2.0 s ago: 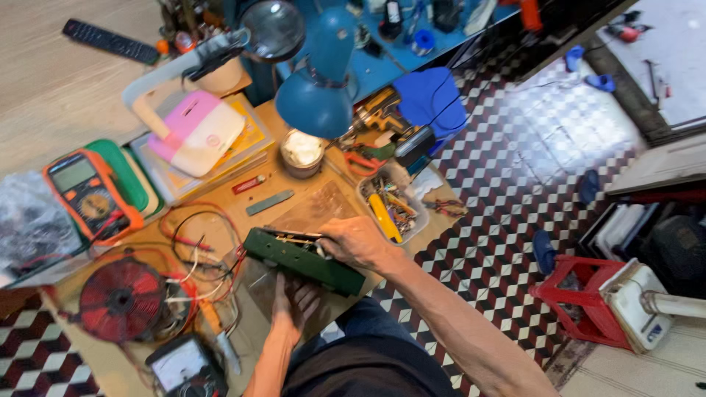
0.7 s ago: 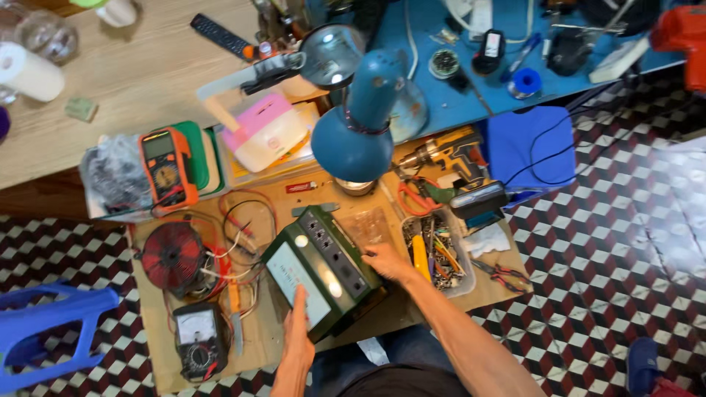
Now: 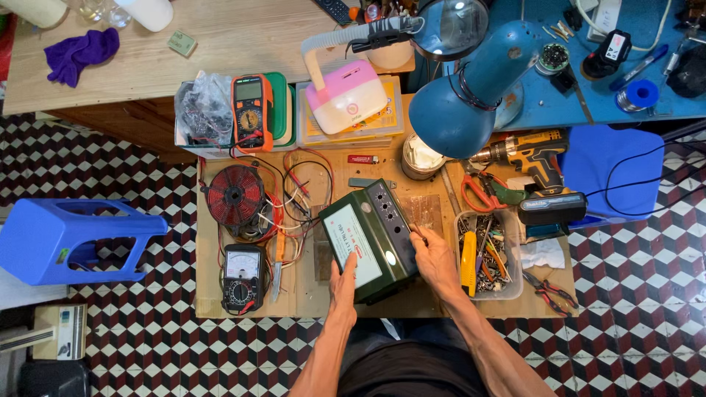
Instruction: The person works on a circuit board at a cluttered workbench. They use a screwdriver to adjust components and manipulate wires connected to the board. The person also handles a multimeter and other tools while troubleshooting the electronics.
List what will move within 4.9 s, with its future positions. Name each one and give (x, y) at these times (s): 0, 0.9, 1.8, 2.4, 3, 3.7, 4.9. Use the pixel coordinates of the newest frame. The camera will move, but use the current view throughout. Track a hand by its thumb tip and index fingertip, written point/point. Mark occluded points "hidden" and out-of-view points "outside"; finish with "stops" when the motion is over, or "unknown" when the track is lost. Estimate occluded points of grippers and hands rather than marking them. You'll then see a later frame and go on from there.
dark green metal device cover: (370, 243) (276, 257) (177, 119) (191, 141) stops
circuit board and transformer on black base: hidden (364, 279) (327, 254) (327, 254) (359, 253) (361, 265) (371, 258)
small thin screwdriver: hidden hidden (373, 307) (399, 302) (407, 261) (423, 273) (419, 288)
left hand: (352, 255)/(339, 256) (299, 304)/(285, 297) (224, 130)/(218, 128) (286, 240)/(289, 236) (330, 276)/(334, 262) (336, 252)/(333, 257) (308, 236)/(311, 240)
right hand: (414, 236)/(412, 226) (360, 250)/(358, 251) (361, 304)/(364, 300) (387, 308)/(387, 309) (400, 260)/(408, 260) (400, 267)/(402, 270) (412, 300)/(406, 297)

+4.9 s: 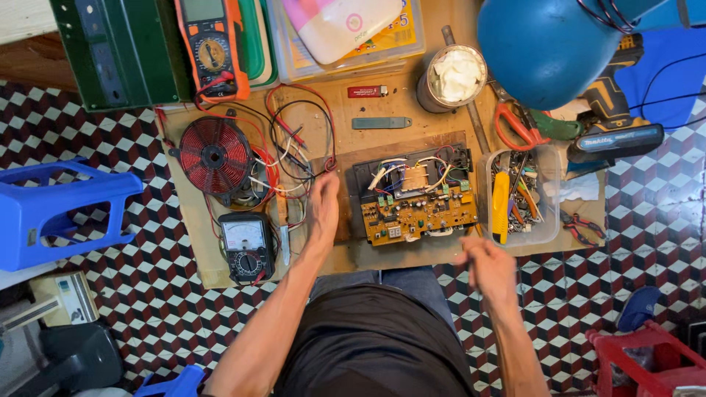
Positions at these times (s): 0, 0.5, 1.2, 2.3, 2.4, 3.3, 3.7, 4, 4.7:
circuit board and transformer on black base: (415, 196) (420, 201) (420, 173) (419, 187) (419, 185) (416, 180) (416, 181) (412, 182) (419, 178)
small thin screwdriver: (479, 233) (499, 149) hidden (490, 202) (487, 201) (476, 187) (477, 193) (475, 196) (478, 262)
left hand: (333, 179)/(335, 176) (353, 210)/(379, 230) (357, 171)/(364, 186) (370, 199)/(361, 187) (370, 197)/(363, 189) (368, 193)/(358, 189) (368, 198)/(357, 192) (367, 198)/(356, 191) (361, 201)/(363, 198)
right hand: (471, 247)/(461, 241) (486, 148)/(481, 155) (484, 132)/(484, 137) (478, 202)/(490, 191) (472, 200)/(481, 190) (468, 192)/(469, 187) (466, 195)/(464, 192) (465, 195)/(462, 196) (471, 272)/(469, 260)

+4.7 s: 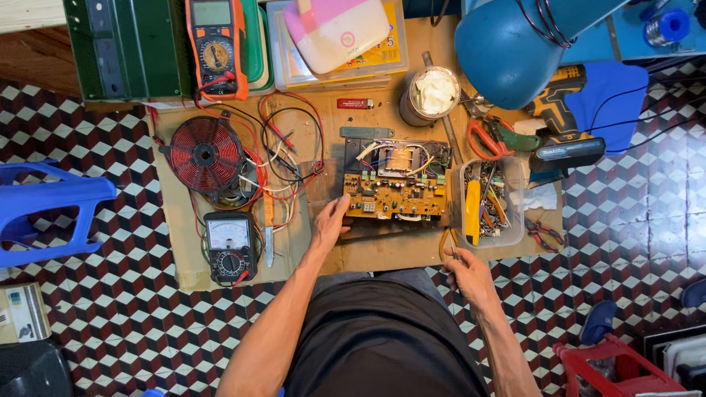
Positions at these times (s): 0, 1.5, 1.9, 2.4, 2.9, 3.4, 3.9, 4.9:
circuit board and transformer on black base: (397, 180) (401, 173) (401, 173) (409, 178) (396, 184) (398, 187) (399, 193) (394, 195)
small thin screwdriver: (452, 253) (520, 217) hidden hidden hidden hidden hidden hidden
left hand: (344, 199)/(345, 199) (352, 228)/(342, 210) (388, 240)/(390, 254) (392, 165)/(388, 151) (385, 144)/(391, 132) (386, 149)/(387, 141) (379, 152)/(378, 142) (387, 172)/(379, 176)
right hand: (447, 261)/(445, 252) (514, 222)/(522, 208) (491, 218)/(494, 199) (461, 153)/(457, 144) (432, 149)/(431, 140) (428, 151)/(429, 142) (430, 153)/(431, 149) (434, 171)/(431, 170)

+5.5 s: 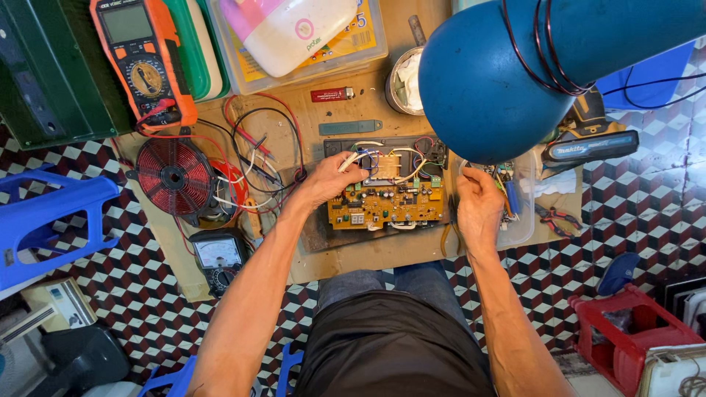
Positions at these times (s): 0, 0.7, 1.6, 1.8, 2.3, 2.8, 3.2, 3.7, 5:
circuit board and transformer on black base: (385, 184) (390, 189) (404, 207) (402, 206) (406, 208) (397, 164) (396, 159) stops
left hand: (366, 173)/(357, 174) (371, 178)/(366, 163) (359, 229)/(365, 205) (359, 229)/(365, 206) (357, 231)/(369, 206) (373, 179)/(381, 142) (375, 173)/(379, 137) (378, 180)/(381, 135) (402, 176)/(384, 140)
right hand: (459, 177)/(461, 170) (437, 185)/(435, 172) (454, 193)/(446, 170) (454, 192)/(450, 168) (456, 200)/(453, 178) (465, 180)/(465, 176) (469, 166)/(462, 175) stops

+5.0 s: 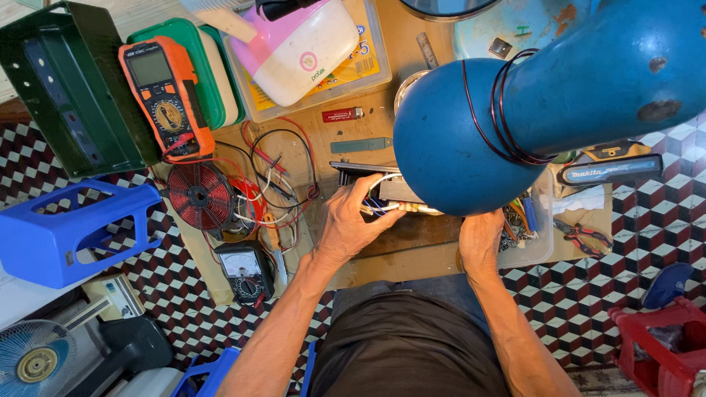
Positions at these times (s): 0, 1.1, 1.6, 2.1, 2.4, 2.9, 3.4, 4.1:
circuit board and transformer on black base: (395, 191) (395, 183) (389, 210) (399, 211) (396, 212) stops
left hand: (401, 212)/(383, 177) (392, 197)/(384, 157) (359, 184)/(356, 193) (395, 194)/(388, 176) (418, 174)/(417, 155) (393, 167)/(399, 144) (404, 186)/(401, 149) (415, 205)/(416, 193)
right hand: (476, 197)/(469, 200) (473, 188)/(472, 190) (433, 185)/(442, 173) (460, 224)/(466, 206) (466, 234)/(471, 219) (455, 209)/(452, 198) (458, 207)/(454, 198) (433, 188)/(427, 189)

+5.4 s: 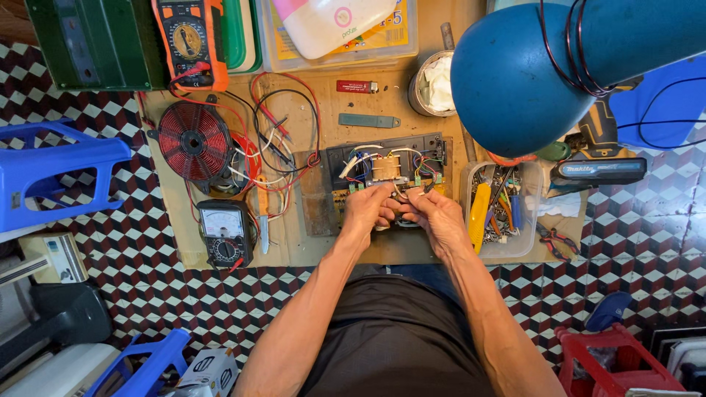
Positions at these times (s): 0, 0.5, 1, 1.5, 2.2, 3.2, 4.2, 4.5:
left hand: (389, 185)/(395, 193) (393, 187)/(394, 191) (395, 179)/(391, 180) (405, 166)/(402, 168) (397, 161)/(402, 157) (417, 169)/(414, 161) stops
right hand: (414, 193)/(409, 196) (415, 195)/(409, 190) (418, 189)/(413, 185) (407, 191)/(405, 184) (443, 158)/(443, 152) stops

